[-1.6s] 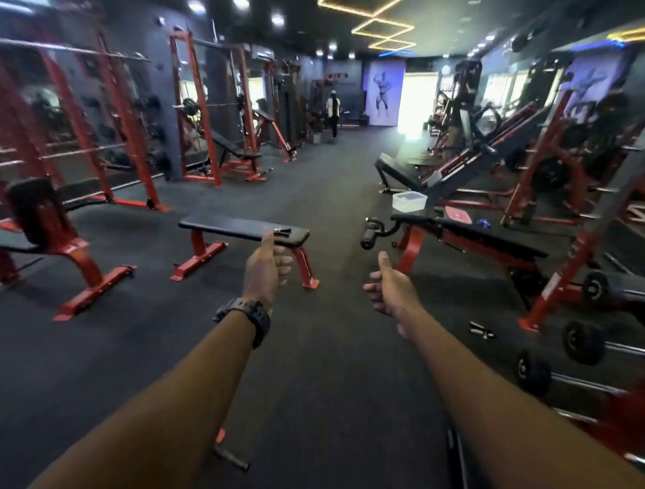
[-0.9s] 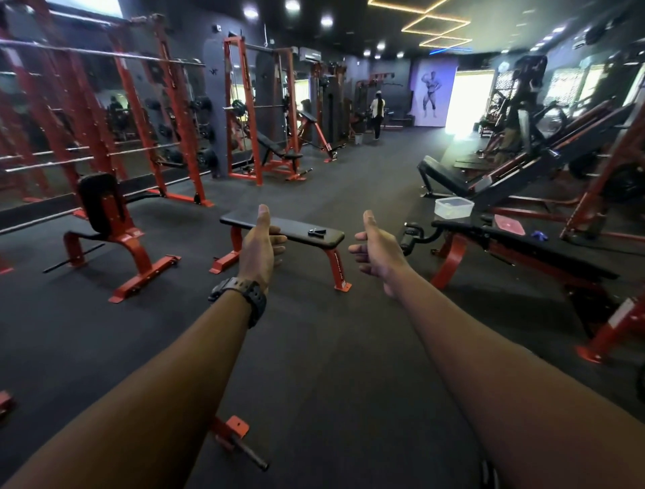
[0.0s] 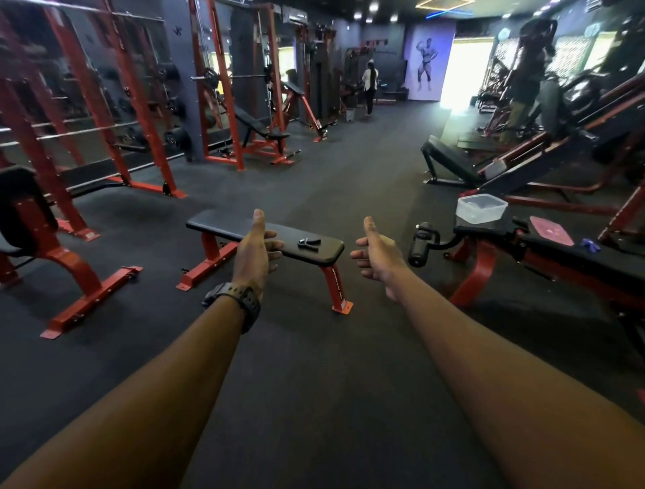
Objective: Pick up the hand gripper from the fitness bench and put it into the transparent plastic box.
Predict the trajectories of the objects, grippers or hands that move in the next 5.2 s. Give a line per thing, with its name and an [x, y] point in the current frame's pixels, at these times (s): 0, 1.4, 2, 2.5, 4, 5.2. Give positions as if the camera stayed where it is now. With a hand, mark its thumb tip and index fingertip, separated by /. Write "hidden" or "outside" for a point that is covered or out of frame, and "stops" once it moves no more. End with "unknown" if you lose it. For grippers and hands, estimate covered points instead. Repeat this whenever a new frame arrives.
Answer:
black hand gripper: [309, 244] [309, 244] [303, 241] [314, 218] [459, 133] [497, 151]
left hand: [258, 211]/[282, 233] [284, 173]/[291, 184] [284, 211]/[290, 220] [293, 190]/[299, 200] [422, 99]/[437, 115] [475, 133]/[483, 146]
right hand: [368, 217]/[355, 243] [312, 187]/[315, 200] [303, 246]/[310, 240] [313, 216]/[316, 224] [459, 126]/[461, 142] [493, 157]/[493, 161]

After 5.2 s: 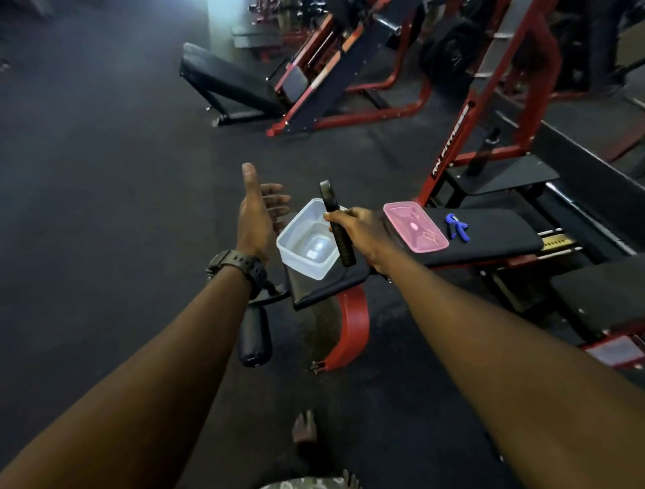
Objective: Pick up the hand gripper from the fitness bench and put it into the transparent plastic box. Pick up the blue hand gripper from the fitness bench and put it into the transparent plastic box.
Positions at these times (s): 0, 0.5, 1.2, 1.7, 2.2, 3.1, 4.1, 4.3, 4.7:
black hand gripper: [337, 224] [312, 219] [299, 251] [311, 251] stops
left hand: [245, 168]/[286, 191] [264, 165]/[287, 182] [263, 185]/[283, 196] [331, 70]/[344, 98] [437, 45]/[449, 80] [517, 97]/[525, 136] [515, 121]/[518, 148] [502, 135]/[505, 158] [492, 154]/[489, 177]
right hand: [324, 217]/[330, 229] [300, 220]/[318, 217] [298, 242]/[310, 237] [393, 97]/[389, 122] [519, 77]/[494, 110] [605, 156]/[569, 181] [575, 159]/[550, 180] [549, 165]/[529, 188] [519, 176]/[505, 194]

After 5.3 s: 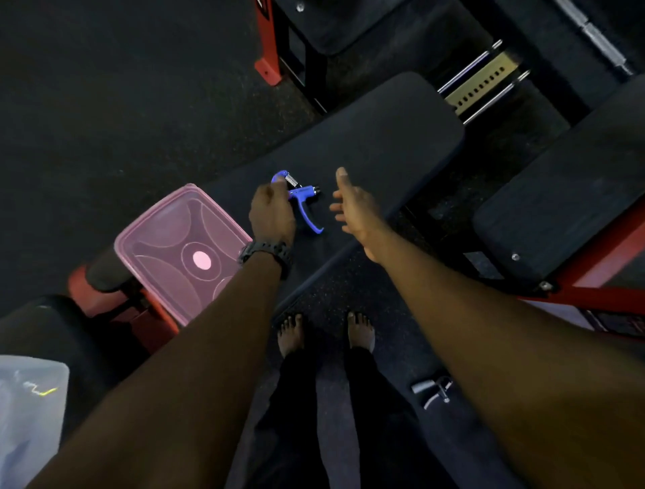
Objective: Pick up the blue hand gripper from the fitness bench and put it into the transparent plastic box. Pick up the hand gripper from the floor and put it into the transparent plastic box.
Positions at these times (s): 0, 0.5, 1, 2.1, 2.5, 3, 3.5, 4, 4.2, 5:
blue hand gripper: [299, 199] [298, 200] [231, 144] hidden outside outside outside outside stops
left hand: [287, 182]/[290, 194] [291, 215]/[273, 210] [192, 157]/[197, 171] unknown
right hand: [341, 170]/[329, 204] [336, 172]/[324, 201] [288, 60]/[273, 122] unknown

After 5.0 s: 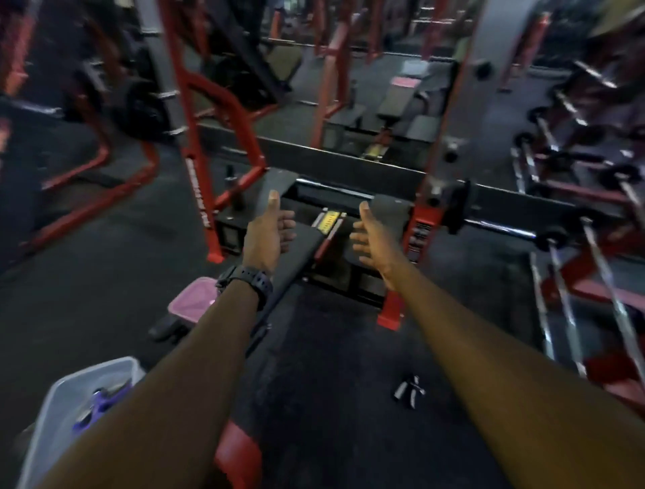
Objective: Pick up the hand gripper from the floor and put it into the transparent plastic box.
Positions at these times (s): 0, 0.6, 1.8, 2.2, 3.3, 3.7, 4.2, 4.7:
black and grey hand gripper: [409, 391] [409, 391] [409, 391] [409, 391] [416, 386] [445, 324] [408, 190] [107, 237]
left hand: [281, 194]/[304, 220] [477, 302]/[481, 331] [446, 317]/[443, 336] [430, 336]/[427, 349] [420, 396]/[400, 380] [449, 336]/[443, 329] [421, 200]/[379, 190] [157, 250]/[68, 260]
right hand: [372, 210]/[357, 232] [606, 390]/[556, 403] [484, 358]/[467, 372] [456, 371]/[443, 381] [443, 382]/[432, 393] [469, 332]/[455, 345] [447, 180]/[425, 199] [208, 168]/[194, 209]

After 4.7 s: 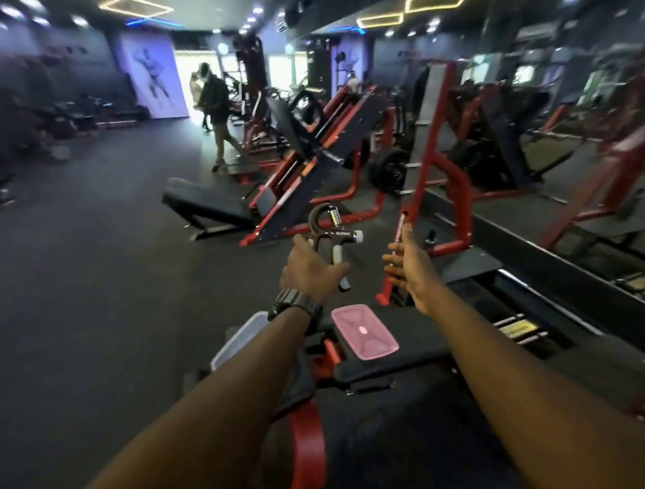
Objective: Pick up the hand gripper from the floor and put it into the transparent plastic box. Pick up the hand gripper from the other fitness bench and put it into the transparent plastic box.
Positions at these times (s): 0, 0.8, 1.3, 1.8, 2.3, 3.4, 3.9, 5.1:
black and grey hand gripper: [333, 243] [211, 310] [231, 331] [240, 358] [235, 355] hidden hidden hidden
left hand: [350, 262]/[311, 246] [233, 314]/[199, 323] [246, 325]/[231, 342] [251, 355]/[231, 371] [235, 345]/[224, 354] outside unknown
right hand: [405, 228]/[383, 250] [250, 269]/[248, 292] [243, 278]/[246, 300] [240, 305]/[246, 323] [240, 303]/[245, 323] outside unknown

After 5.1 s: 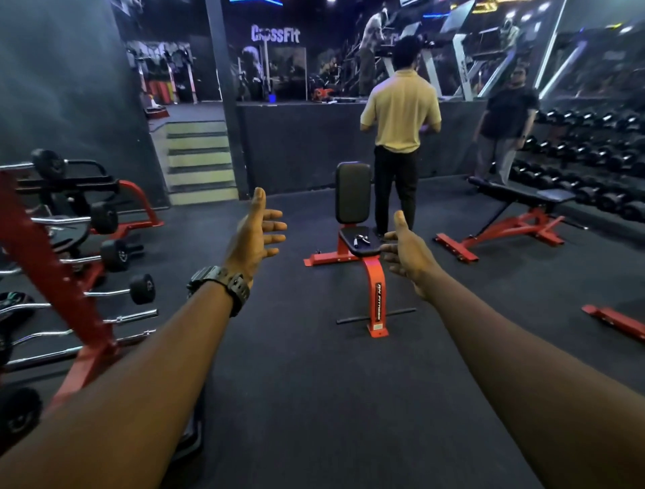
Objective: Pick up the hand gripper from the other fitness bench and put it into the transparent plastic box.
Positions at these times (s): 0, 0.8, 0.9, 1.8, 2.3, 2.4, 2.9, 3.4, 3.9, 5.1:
black and grey hand gripper: [361, 241] [361, 241] [361, 241] [361, 241] [361, 241] [358, 241] [364, 227] [375, 165] [378, 107] [250, 202]
left hand: [262, 193]/[284, 215] [313, 156]/[322, 171] [316, 154]/[324, 168] [330, 168]/[335, 179] [345, 195]/[349, 205] [346, 198]/[350, 208] [355, 186]/[360, 197] [362, 134]/[371, 147] [364, 74]/[379, 88] [357, 94]/[340, 135]
right hand: [395, 210]/[379, 236] [363, 177]/[357, 192] [362, 175]/[355, 189] [356, 189]/[354, 202] [353, 230]/[362, 235] [350, 234]/[363, 238] [360, 219]/[361, 225] [370, 155]/[371, 160] [367, 99]/[372, 102] [268, 164]/[272, 194]

